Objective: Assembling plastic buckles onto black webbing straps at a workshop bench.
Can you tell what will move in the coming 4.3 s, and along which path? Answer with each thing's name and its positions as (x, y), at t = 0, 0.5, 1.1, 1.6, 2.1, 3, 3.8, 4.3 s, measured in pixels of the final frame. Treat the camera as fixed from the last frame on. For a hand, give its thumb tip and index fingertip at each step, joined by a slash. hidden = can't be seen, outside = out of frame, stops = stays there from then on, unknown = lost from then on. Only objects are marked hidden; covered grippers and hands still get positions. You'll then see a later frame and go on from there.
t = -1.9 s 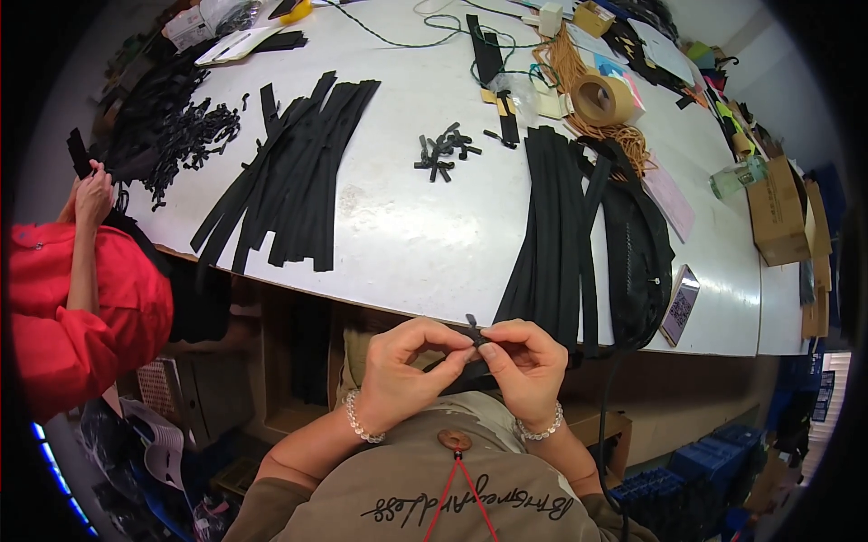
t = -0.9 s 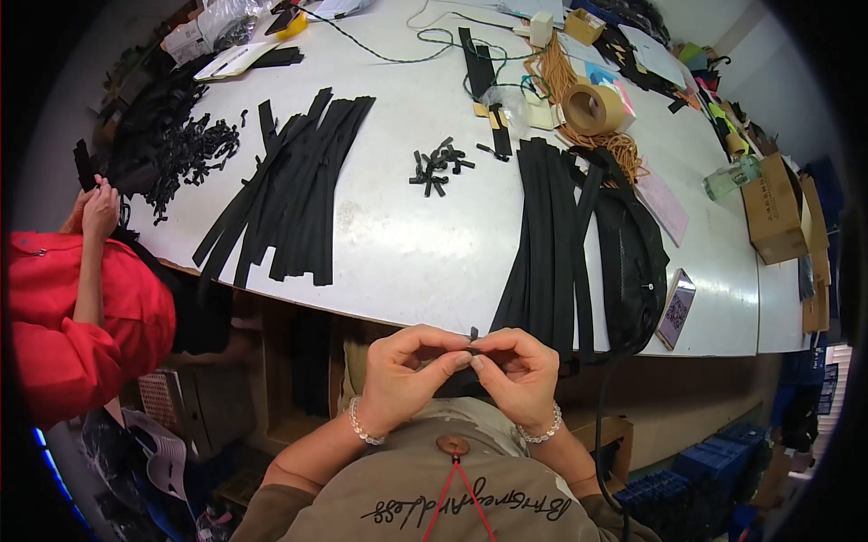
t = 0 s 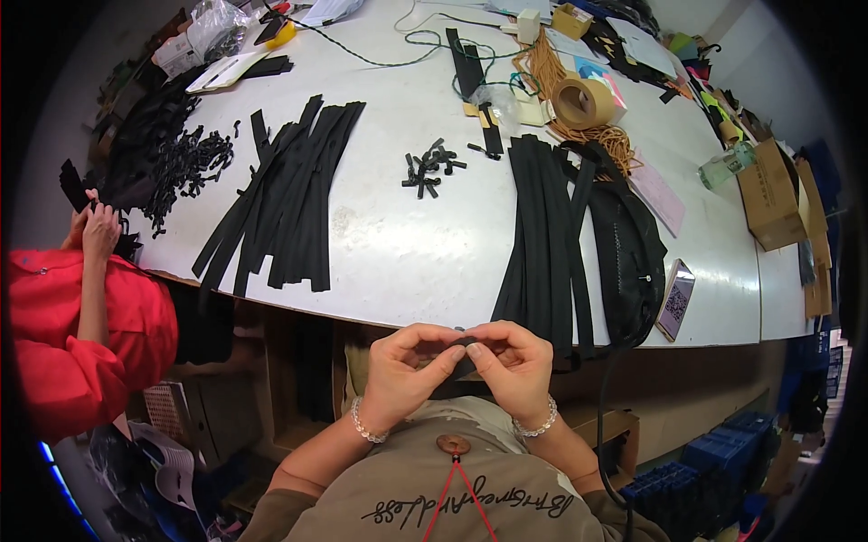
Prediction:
small black zipper slider with pull tab: (464, 337) (461, 330) (449, 317) (457, 339) (454, 346) (463, 347) (457, 395) (463, 389)
left hand: (459, 355)/(459, 339) (459, 355)/(456, 339) (446, 329)/(453, 305) (449, 348)/(458, 333) (444, 355)/(452, 343) (454, 368)/(459, 354) (449, 401)/(443, 397) (455, 396)/(452, 392)
right hand: (473, 351)/(471, 335) (473, 347)/(473, 331) (475, 338)/(471, 341) (471, 349)/(479, 360) (466, 359)/(476, 369) (470, 360)/(470, 364) (467, 399)/(468, 398) (477, 390)/(476, 387)

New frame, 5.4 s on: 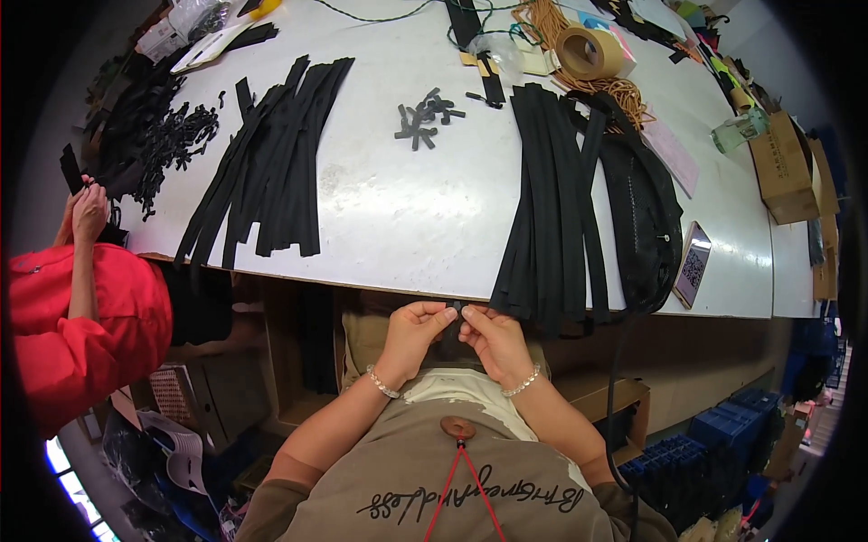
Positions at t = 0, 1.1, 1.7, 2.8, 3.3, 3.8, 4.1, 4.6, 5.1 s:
small black zipper slider with pull tab: (458, 309) (455, 311) (463, 341) (462, 347) (463, 356) (457, 343) (453, 322) (453, 309) (450, 313)
left hand: (453, 312)/(452, 313) (447, 318)/(447, 314) (450, 346)/(448, 345) (455, 356)/(452, 351) (452, 359)/(451, 354) (451, 354)/(447, 347) (451, 333)/(448, 326) (448, 315)/(446, 312) (447, 320)/(443, 317)
right hand: (471, 311)/(468, 310) (467, 314)/(463, 313) (471, 349)/(474, 342) (472, 358)/(474, 349) (473, 363)/(478, 356) (466, 350)/(471, 341) (465, 330)/(463, 327) (466, 309)/(463, 309) (462, 311)/(461, 310)

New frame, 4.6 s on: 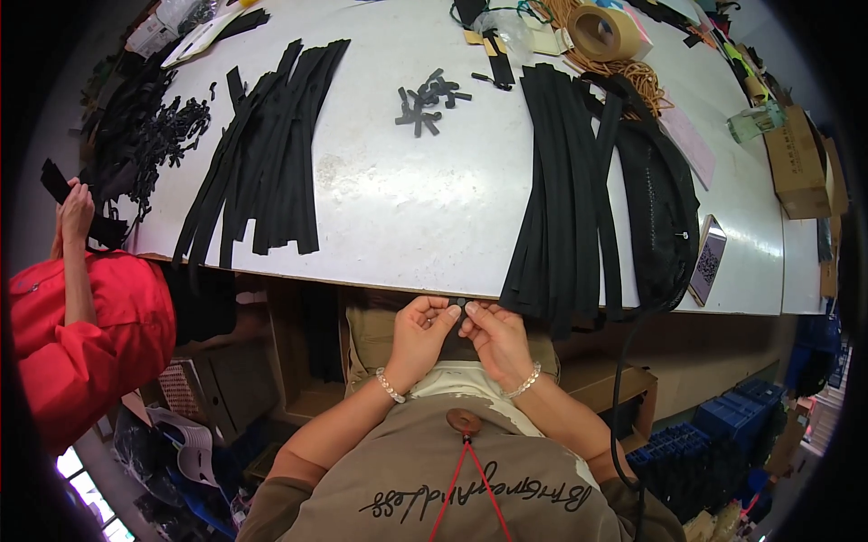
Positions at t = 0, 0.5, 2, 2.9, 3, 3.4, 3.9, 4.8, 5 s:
small black zipper slider with pull tab: (461, 305) (458, 309) (470, 310) (467, 312) (465, 313) (469, 338) (468, 310) (462, 320) (464, 331)
left hand: (456, 311)/(454, 307) (455, 316)/(451, 313) (464, 317)/(461, 317) (461, 317)/(460, 315) (459, 323)/(456, 321) (461, 348)/(460, 343) (462, 317)/(461, 314) (455, 328)/(452, 324) (456, 340)/(453, 334)
right hand: (474, 305)/(472, 305) (471, 307)/(469, 306) (482, 312)/(482, 312) (479, 309)/(479, 303) (476, 318)/(475, 311) (479, 344)/(484, 337) (482, 312)/(480, 311) (472, 326)/(472, 321) (472, 342)/(476, 333)

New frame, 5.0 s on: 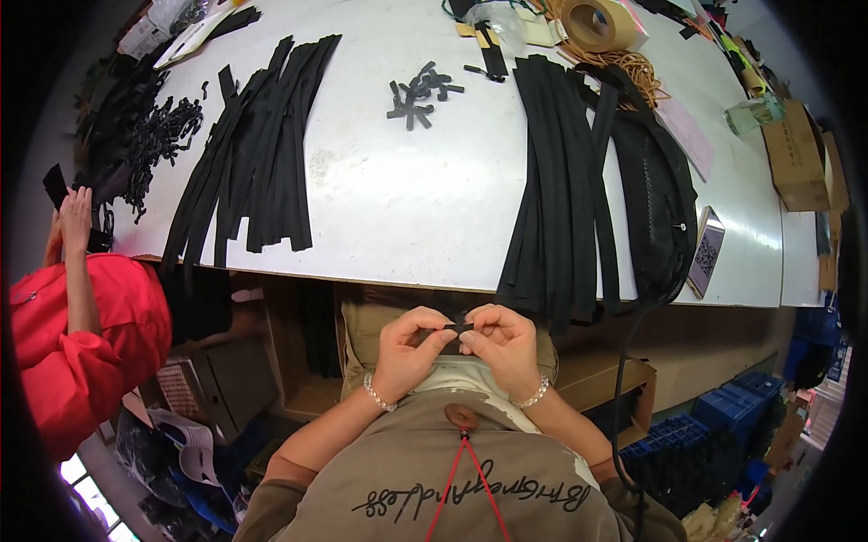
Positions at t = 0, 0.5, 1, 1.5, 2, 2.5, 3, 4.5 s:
small black zipper slider with pull tab: (460, 325) (464, 331) (464, 309) (466, 308) (460, 303) (466, 306) (467, 304) (465, 317)
left hand: (452, 334)/(449, 329) (456, 340)/(454, 336) (457, 314)/(456, 313) (459, 312)/(457, 308) (453, 305)/(451, 303) (459, 310)/(458, 307) (459, 309)/(458, 304) (455, 323)/(452, 322)
right hand: (468, 336)/(472, 327) (473, 341)/(477, 332) (479, 307)/(475, 307) (477, 303)/(477, 303) (472, 299)/(472, 299) (480, 306)/(478, 302) (479, 301)/(479, 299) (480, 309)/(477, 304)

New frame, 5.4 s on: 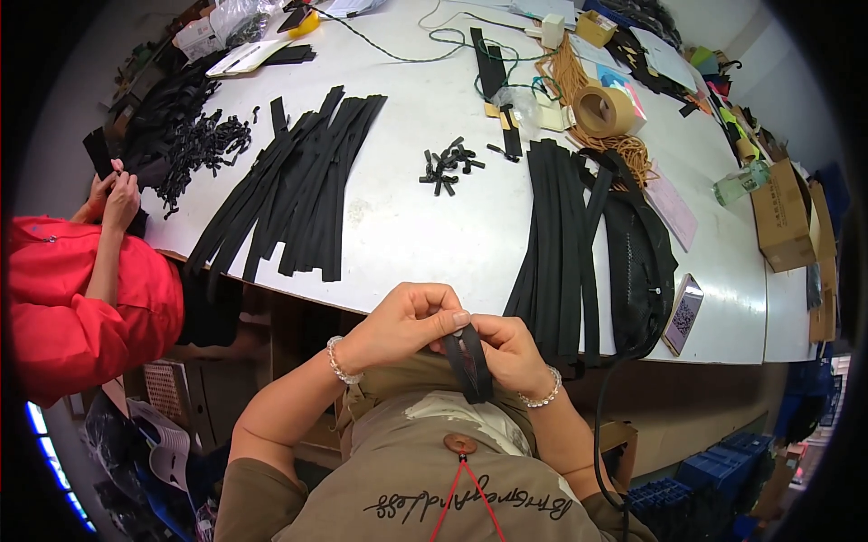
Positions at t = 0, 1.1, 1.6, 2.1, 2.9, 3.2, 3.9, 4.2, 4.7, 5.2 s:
black zipper tape strip: (469, 364) (441, 368) (452, 365) (454, 365) (469, 346) (467, 341) (472, 344) (471, 343) (469, 343) (468, 351)
small black zipper slider with pull tab: (465, 333) hidden (457, 358) (457, 355) (474, 328) (473, 325) (476, 331) (471, 324) (475, 329) hidden
left hand: (469, 317)/(462, 331) (430, 303)/(431, 325) (459, 332)/(469, 326) (461, 332)/(470, 322) (467, 360)/(468, 326) (467, 356)/(468, 320) (463, 355)/(467, 326) (462, 354)/(471, 331) (459, 352)/(465, 333) (465, 363)/(465, 353)
right hand: (461, 341)/(444, 342) (452, 378)/(443, 376) (461, 360)/(448, 367) (461, 361)/(446, 365) (476, 337)/(462, 336) (487, 334)/(485, 311) (482, 339)/(487, 348) (492, 335)/(485, 348) (481, 343)/(479, 322) (486, 349)/(482, 341)

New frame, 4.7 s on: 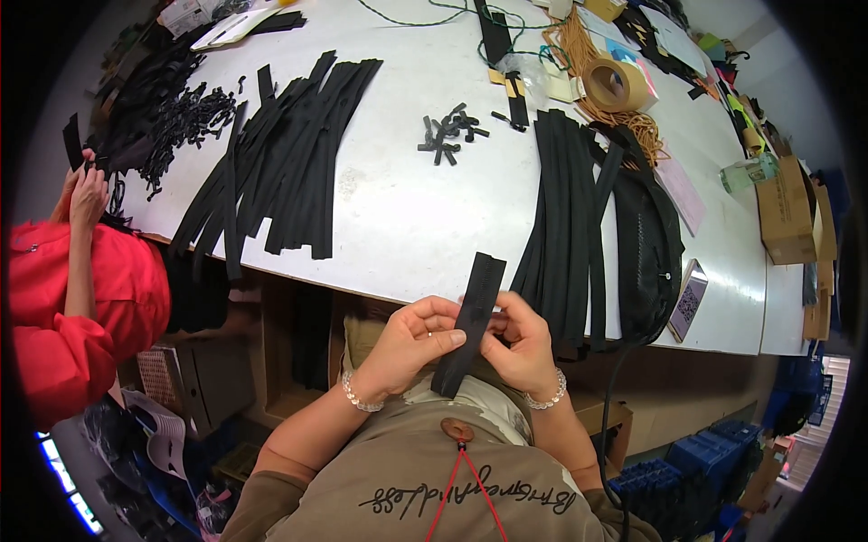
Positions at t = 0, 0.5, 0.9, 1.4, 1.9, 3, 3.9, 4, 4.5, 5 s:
black zipper tape strip: (471, 325) (470, 335) (473, 337) (476, 333) (463, 349) (467, 358) (464, 378) stops
small black zipper slider with pull tab: (477, 310) hidden hidden hidden (482, 287) (490, 293) (485, 315) (482, 314) (480, 307) (481, 315)
left hand: (461, 335)/(466, 315) (466, 347)/(467, 336) (472, 349)/(474, 334) (477, 348)/(484, 327) (477, 327)/(479, 316) (487, 332)/(486, 304) (480, 361)/(489, 330) (480, 359)/(489, 327) (476, 355)/(479, 320) (473, 359)/(478, 329)
right hand: (484, 326)/(482, 303) (489, 332)/(485, 324) (493, 324)/(489, 315) (498, 303)/(492, 296) (491, 307)/(490, 298) (497, 315)/(496, 307) (493, 337)/(494, 329) (492, 334)/(492, 327) (486, 332)/(486, 323) (490, 337)/(490, 330)

